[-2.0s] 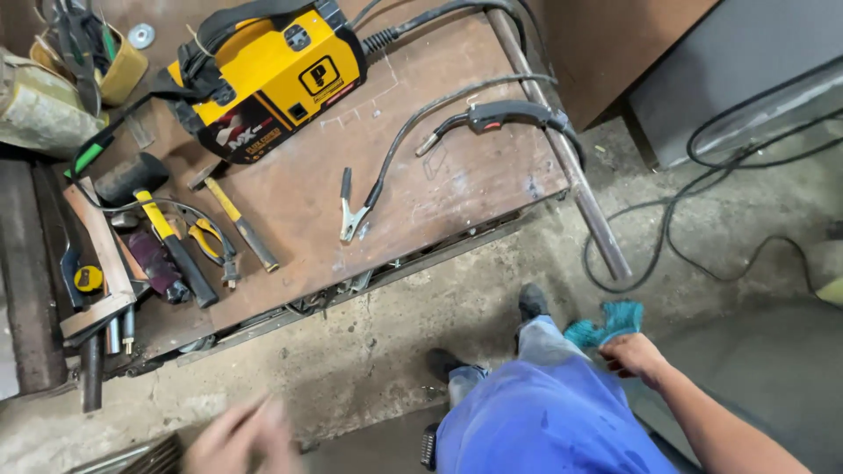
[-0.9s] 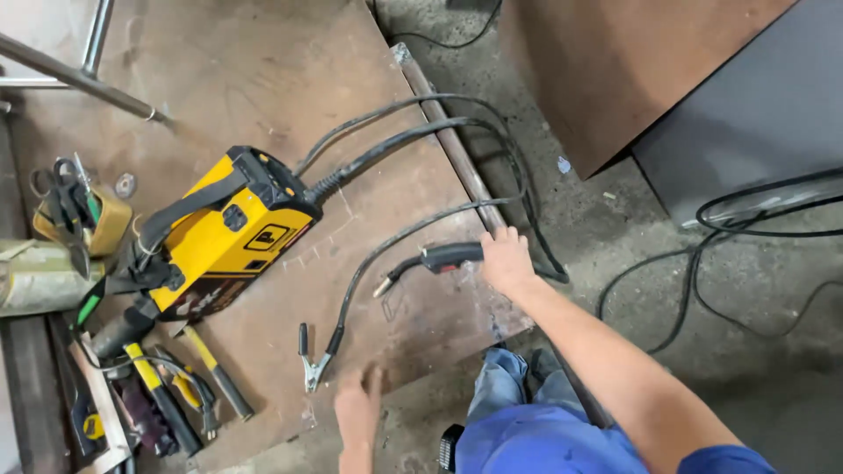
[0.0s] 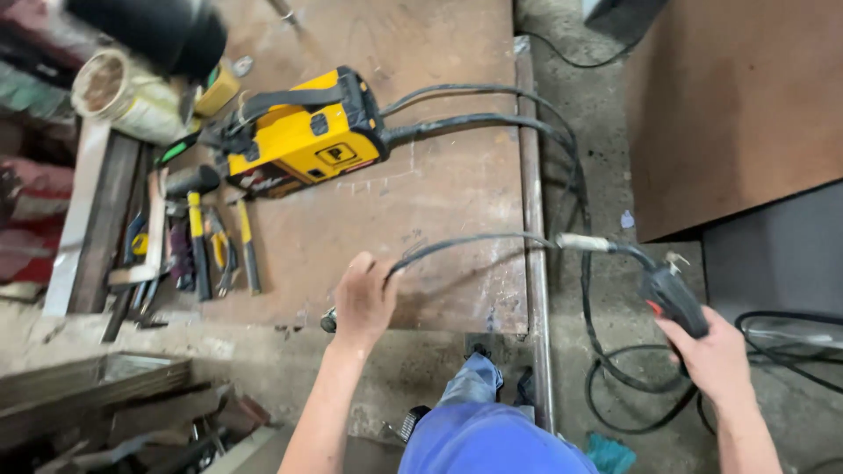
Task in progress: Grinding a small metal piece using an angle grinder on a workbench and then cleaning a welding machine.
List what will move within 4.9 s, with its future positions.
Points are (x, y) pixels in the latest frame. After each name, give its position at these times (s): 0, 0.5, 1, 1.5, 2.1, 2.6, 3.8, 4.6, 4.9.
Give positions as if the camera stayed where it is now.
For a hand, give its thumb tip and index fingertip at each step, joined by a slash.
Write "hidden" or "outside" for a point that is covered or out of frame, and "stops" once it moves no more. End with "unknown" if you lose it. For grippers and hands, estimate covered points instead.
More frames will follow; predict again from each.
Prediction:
black MIG welding torch: (669, 295) (569, 264) (696, 280) outside outside outside (368, 262) (319, 192) (319, 192)
metal ground clamp with black grips: (337, 316) (339, 297) (558, 317) outside outside outside (394, 271) hidden hidden
left hand: (393, 271)/(390, 262) (383, 277)/(385, 272) (581, 341)/(573, 330) outside outside (749, 450)/(731, 458) (229, 338)/(281, 329) (137, 252)/(148, 267) (125, 249)/(134, 259)
right hand: (659, 324)/(666, 323) (567, 303)/(572, 305) (660, 342)/(659, 332) outside outside outside (406, 283)/(432, 258) (231, 206)/(239, 196) (107, 118)/(113, 110)

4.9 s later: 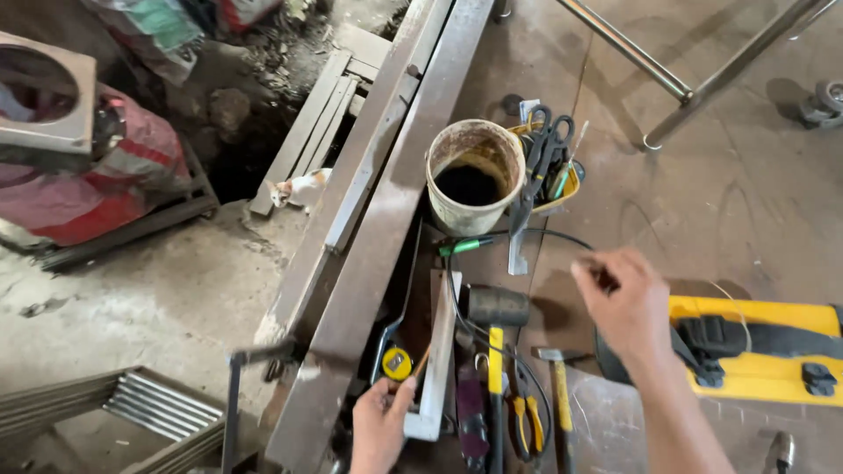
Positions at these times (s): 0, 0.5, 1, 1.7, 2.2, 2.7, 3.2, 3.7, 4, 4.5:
dark blue rag: hidden hidden (472, 140) (482, 77) (464, 162) (465, 176) (459, 159) (444, 170) (439, 164) (429, 154)
left hand: (414, 386)/(413, 400) (442, 336)/(433, 341) (433, 289)/(424, 296) (479, 133)/(457, 99) (452, 156)/(453, 145) (461, 140)/(467, 151) (442, 150)/(435, 157) (451, 185)/(454, 177) (427, 200)/(427, 200) (427, 180)/(425, 178)
right hand: (577, 271)/(584, 261) (461, 181)/(462, 184) (492, 137)/(503, 133) (504, 55)/(514, 52) (485, 128)/(471, 148) (477, 142)/(471, 152) (450, 150)/(452, 163) (443, 145)/(440, 150) (435, 146)/(440, 165) (442, 149)/(451, 128)

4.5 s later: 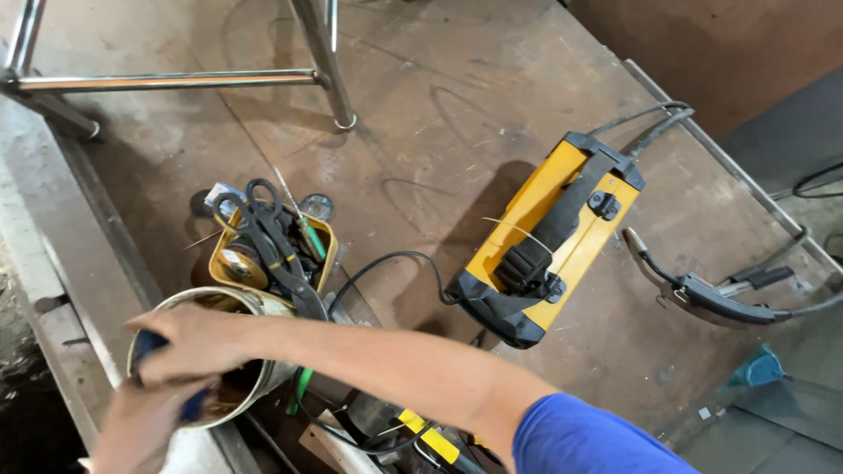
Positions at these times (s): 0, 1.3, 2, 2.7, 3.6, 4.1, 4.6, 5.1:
dark blue rag: (165, 369) hidden (205, 446) outside outside outside (467, 357) (438, 377)
left hand: (201, 377)/(199, 374) (176, 337)/(175, 342) (212, 464)/(202, 461) outside outside outside/(555, 461) (480, 354)/(460, 343) (482, 328)/(476, 313)
right hand: (157, 374)/(152, 325) (207, 348)/(202, 338) (214, 449)/(206, 402) outside outside/(570, 472) outside/(564, 466) (556, 468)/(553, 417) outside/(572, 454)

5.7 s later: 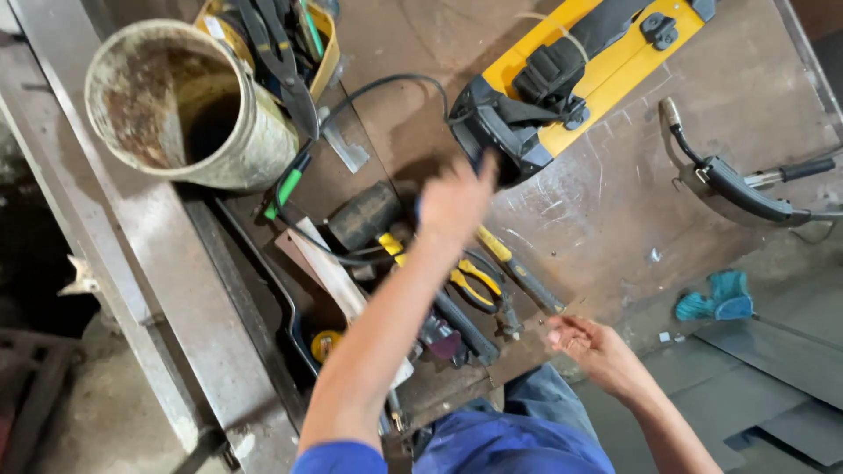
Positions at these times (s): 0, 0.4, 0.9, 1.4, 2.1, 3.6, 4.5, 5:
dark blue rag: (421, 208) (454, 195) (504, 175) (438, 113) (524, 150) (481, 175) (508, 200) (494, 206)
left hand: (477, 179)/(486, 152) (457, 200)/(459, 183) (524, 181)/(520, 146) (466, 95)/(468, 69) (528, 174)/(536, 152) (460, 146)/(469, 152) (471, 161)/(463, 159) (465, 154)/(458, 152)
right hand: (558, 340)/(551, 325) (562, 335)/(555, 322) (562, 333)/(555, 321) (576, 348)/(567, 338) (595, 350)/(584, 340) (581, 361)/(570, 349) (648, 345)/(641, 339) (601, 339)/(593, 332)

